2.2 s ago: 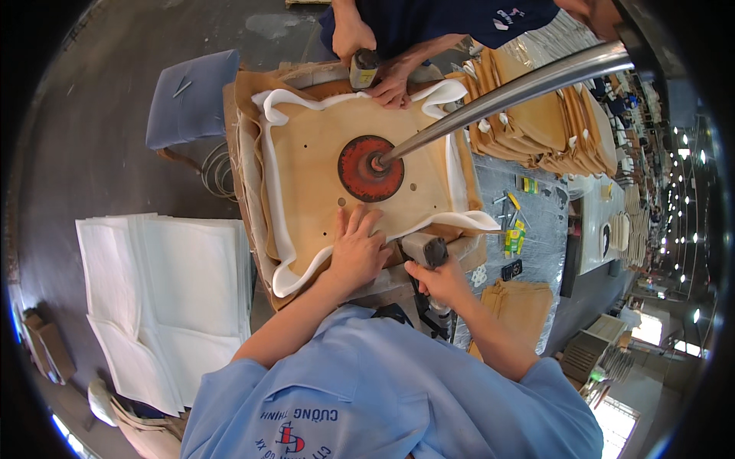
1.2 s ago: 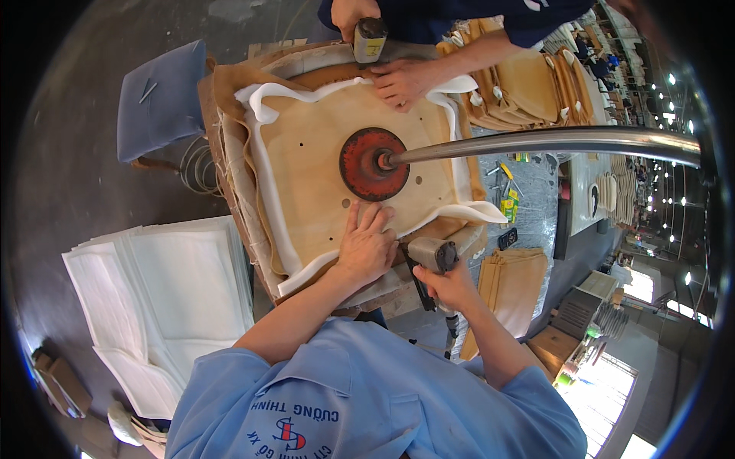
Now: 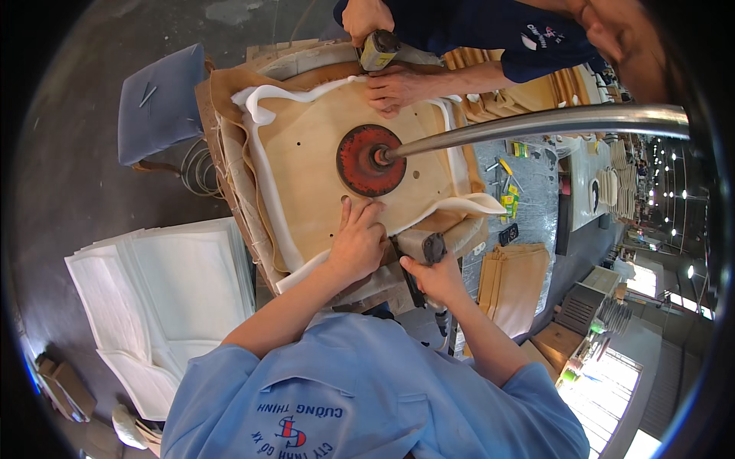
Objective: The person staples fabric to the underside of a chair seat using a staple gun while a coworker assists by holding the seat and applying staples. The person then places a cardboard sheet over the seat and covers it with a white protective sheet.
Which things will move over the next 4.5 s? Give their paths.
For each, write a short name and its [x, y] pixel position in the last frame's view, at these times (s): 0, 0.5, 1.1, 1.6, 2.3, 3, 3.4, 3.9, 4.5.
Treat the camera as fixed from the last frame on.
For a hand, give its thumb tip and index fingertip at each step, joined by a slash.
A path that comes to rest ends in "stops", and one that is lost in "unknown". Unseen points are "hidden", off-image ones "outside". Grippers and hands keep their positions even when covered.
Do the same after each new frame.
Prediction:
grey pneumatic staple gun: [420, 255] [420, 258] [417, 259] [415, 259] [419, 283] [415, 328] [428, 295] [436, 287] [439, 263]
plywood chair seat with foam and tan fabric: [357, 172] [357, 172] [356, 172] [358, 172] [361, 177] [370, 183] [370, 176] [366, 175] [368, 170]
padded seat mould on wooden turntable: [347, 181] [347, 181] [347, 181] [347, 181] [351, 183] [362, 193] [363, 186] [361, 184] [358, 181]
left hand: [383, 241]/[380, 237] [384, 239]/[383, 238] [383, 237]/[384, 234] [379, 251]/[375, 209] [262, 248]/[262, 235] [344, 276]/[346, 265] [383, 264]/[379, 257] [402, 261]/[393, 255] [407, 250]/[400, 250]
right hand: [403, 259]/[410, 256] [400, 264]/[406, 261] [397, 265]/[403, 263] [394, 265]/[401, 267] [402, 286]/[419, 264] [397, 336]/[411, 308] [411, 296]/[424, 277] [420, 293]/[426, 282] [423, 269]/[424, 265]

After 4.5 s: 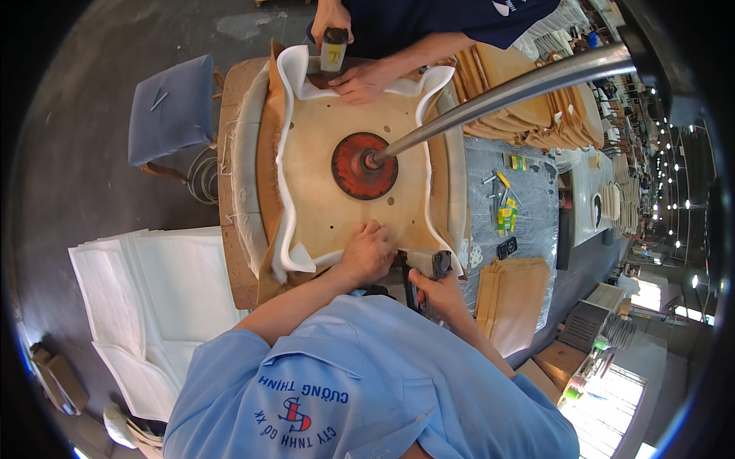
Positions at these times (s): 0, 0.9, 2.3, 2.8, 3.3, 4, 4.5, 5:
grey pneumatic staple gun: [426, 267] [426, 260] [380, 275] [425, 288] [428, 264] [425, 260] [424, 259] [419, 257]
left hand: [395, 254]/[389, 254] [359, 272]/[356, 263] [350, 258]/[344, 256] [394, 261]/[391, 245] [397, 250]/[396, 245] [395, 250]/[393, 244] [391, 252]/[385, 246] [386, 253]/[382, 246]
right hand: [409, 272]/[412, 269] [405, 260]/[412, 264] [356, 269]/[362, 277] [404, 284]/[407, 283] [409, 264]/[413, 268] [407, 261]/[413, 262] [405, 260]/[411, 259] [400, 257]/[406, 258]

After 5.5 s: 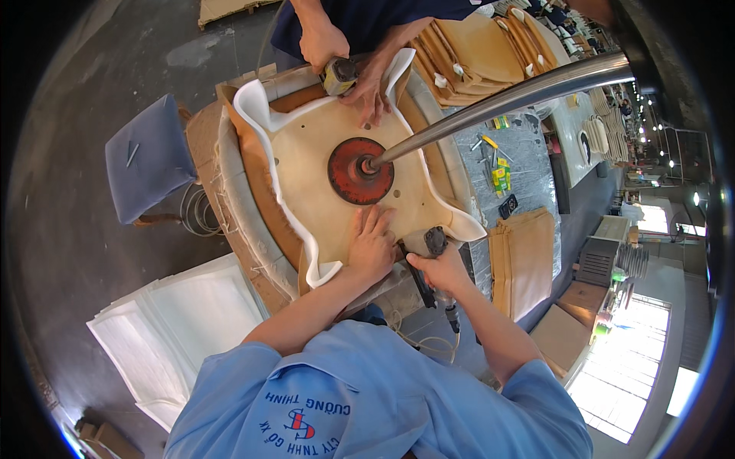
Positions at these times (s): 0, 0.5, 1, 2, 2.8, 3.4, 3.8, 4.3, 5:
grey pneumatic staple gun: [426, 251] [419, 256] [415, 259] [407, 267] [435, 305] [443, 302] [439, 310] [457, 307] [473, 219]
plywood chair seat with foam and tan fabric: [353, 180] [350, 181] [348, 180] [346, 187] [383, 208] [387, 212] [392, 212] [448, 208] [475, 103]
left hand: [395, 252]/[389, 244] [390, 251]/[384, 241] [383, 253]/[380, 245] [376, 262]/[370, 222] [368, 294]/[380, 265] [360, 291]/[370, 264] [367, 298]/[375, 283] [399, 293]/[406, 279] [426, 304]/[408, 273]
right hand: [407, 257]/[414, 255] [402, 262]/[409, 260] [398, 266]/[406, 266] [389, 272]/[396, 273] [422, 305]/[426, 304] [434, 297]/[436, 299] [428, 305]/[432, 305] [450, 299]/[453, 300] [475, 208]/[474, 209]

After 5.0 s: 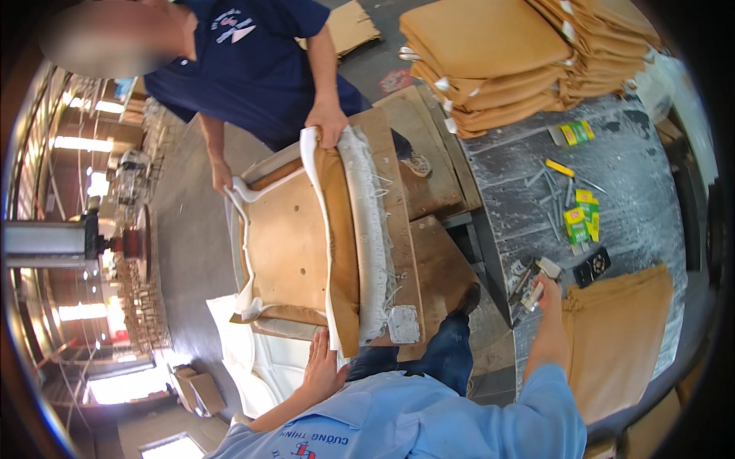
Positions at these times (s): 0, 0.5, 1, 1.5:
left hand: [349, 365]/[331, 330] [341, 350]/[340, 331] [329, 316]/[324, 302] [326, 312]/[325, 298]
right hand: [539, 269]/[541, 269] [518, 271]/[525, 265] [418, 270]/[439, 258] [414, 268]/[435, 260]

